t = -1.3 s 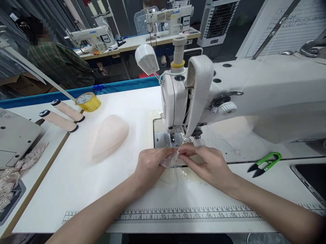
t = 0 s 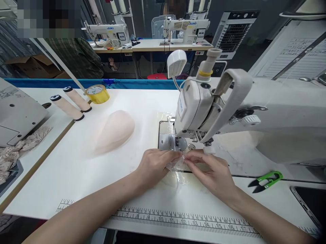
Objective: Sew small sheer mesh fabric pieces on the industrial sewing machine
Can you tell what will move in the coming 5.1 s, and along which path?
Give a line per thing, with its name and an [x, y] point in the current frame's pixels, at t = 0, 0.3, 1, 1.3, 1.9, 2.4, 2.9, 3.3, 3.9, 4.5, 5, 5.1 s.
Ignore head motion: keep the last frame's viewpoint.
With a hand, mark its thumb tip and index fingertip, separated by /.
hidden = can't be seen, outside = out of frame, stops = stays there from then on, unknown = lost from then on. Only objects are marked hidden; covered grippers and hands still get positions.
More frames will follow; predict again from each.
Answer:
sheer pale pink mesh piece: [178, 163] [177, 164] [178, 169] [181, 174] [180, 162] [180, 161] [180, 160] [180, 157] [180, 155] [178, 160] [178, 152] [178, 151]
left hand: [178, 157]/[181, 155] [178, 158]/[178, 159] [178, 161]/[185, 160] [184, 171]/[184, 177] [176, 166]/[181, 160] [181, 167]/[182, 155] [179, 162]/[181, 150] [181, 163]/[181, 150] [181, 162]/[181, 148] [171, 180]/[173, 170] [182, 152]/[174, 159] [184, 155]/[172, 161]
right hand: [189, 159]/[185, 157] [187, 160]/[183, 156] [194, 174]/[183, 176] [189, 170]/[188, 175] [182, 153]/[183, 159] [191, 159]/[184, 154] [193, 155]/[187, 151] [194, 155]/[186, 147] [193, 154]/[186, 147] [189, 159]/[185, 162] [189, 149]/[184, 151] [189, 148]/[185, 151]

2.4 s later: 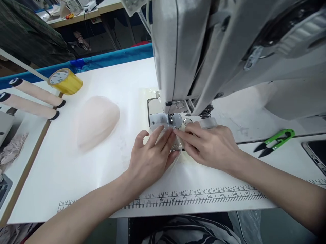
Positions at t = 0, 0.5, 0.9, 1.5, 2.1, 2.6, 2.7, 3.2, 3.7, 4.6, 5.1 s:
sheer pale pink mesh piece: [175, 141] [175, 140] [176, 137] [175, 135] [172, 141] [171, 132] [172, 131] [174, 134] [173, 131] [173, 129] [172, 126]
left hand: [177, 147]/[176, 134] [174, 143]/[175, 129] [177, 143]/[175, 129] [176, 142]/[175, 127] [168, 163]/[168, 152] [175, 131]/[168, 141] [178, 134]/[166, 143] [170, 149]/[179, 140] [169, 145]/[177, 135] [167, 142]/[174, 132] [166, 137]/[174, 130]
right hand: [188, 137]/[179, 133] [189, 132]/[182, 128] [191, 131]/[181, 124] [190, 130]/[180, 124] [185, 137]/[181, 141] [183, 126]/[179, 129] [183, 125]/[179, 129] [188, 139]/[181, 143] [189, 135]/[180, 139] [179, 135]/[176, 129] [179, 133]/[179, 132]

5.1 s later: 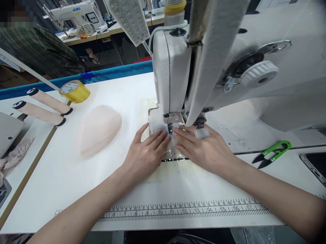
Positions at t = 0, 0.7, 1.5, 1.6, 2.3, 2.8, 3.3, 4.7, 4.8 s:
left hand: [165, 146]/[173, 138] [169, 148]/[172, 136] [157, 138]/[165, 137] [157, 139]/[166, 138] [162, 145]/[173, 138] [165, 147]/[173, 138] [164, 146]/[172, 136] [165, 144]/[170, 134] [165, 144]/[169, 133]
right hand: [177, 142]/[178, 141] [176, 141]/[179, 140] [181, 151]/[169, 150] [177, 154]/[170, 149] [179, 139]/[177, 134] [178, 140]/[176, 134] [178, 142]/[175, 131] [185, 139]/[178, 145] [184, 138]/[178, 143]

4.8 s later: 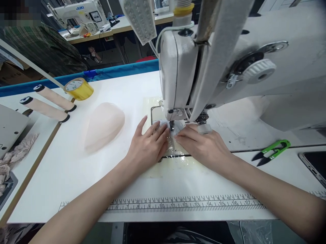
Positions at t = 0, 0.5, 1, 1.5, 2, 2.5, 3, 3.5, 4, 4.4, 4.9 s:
sheer pale pink mesh piece: [172, 134] [171, 133] [167, 133] [176, 175] [166, 178] [195, 184] [152, 183] [58, 141] [99, 127] [99, 133] hidden
left hand: [168, 140]/[172, 131] [170, 139]/[172, 130] [168, 137]/[169, 123] [171, 161]/[171, 164] [151, 155]/[138, 160] outside [152, 172]/[153, 161] [58, 116]/[73, 117] [93, 110]/[96, 105] unknown
right hand: [186, 135]/[180, 140] [179, 142]/[177, 136] [179, 139]/[175, 133] [190, 170]/[185, 165] [187, 175]/[183, 172] [186, 154]/[172, 161] [167, 188]/[155, 162] [80, 134]/[80, 117] [109, 124]/[110, 110] [190, 156]/[171, 163] [279, 110]/[263, 106]

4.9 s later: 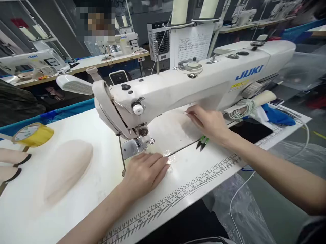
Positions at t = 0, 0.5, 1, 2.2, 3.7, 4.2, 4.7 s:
sheer pale pink mesh piece: [182, 123] [154, 184] [145, 204] [139, 173] [142, 175] [141, 177] [140, 169]
left hand: [165, 163]/[169, 160] [142, 163]/[146, 177] [133, 186]/[131, 196] [132, 165]/[136, 165] [135, 172]/[142, 169] [134, 171]/[136, 174] [138, 168]/[138, 172]
right hand: [190, 114]/[186, 113] [151, 180]/[175, 172] [128, 170]/[150, 181] [140, 163]/[137, 160] [146, 173]/[147, 178] [146, 172]/[147, 179] [141, 161]/[142, 165]

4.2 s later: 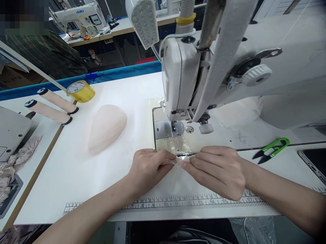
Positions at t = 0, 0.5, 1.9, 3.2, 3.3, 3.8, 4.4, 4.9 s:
sheer pale pink mesh piece: [179, 167] [177, 157] [179, 146] [179, 145] [180, 145] [179, 144] stops
left hand: [171, 157]/[173, 161] [174, 155]/[172, 158] [178, 157]/[179, 145] [179, 151]/[179, 138] [179, 154]/[180, 139] [179, 156]/[179, 143] [179, 153]/[179, 139] [178, 149]/[179, 135]
right hand: [187, 165]/[187, 173] [181, 149]/[181, 154] [179, 129]/[177, 128] [192, 139]/[182, 133] [189, 135]/[182, 133] [176, 131]/[178, 133] [188, 137]/[181, 134] [191, 138]/[182, 130]

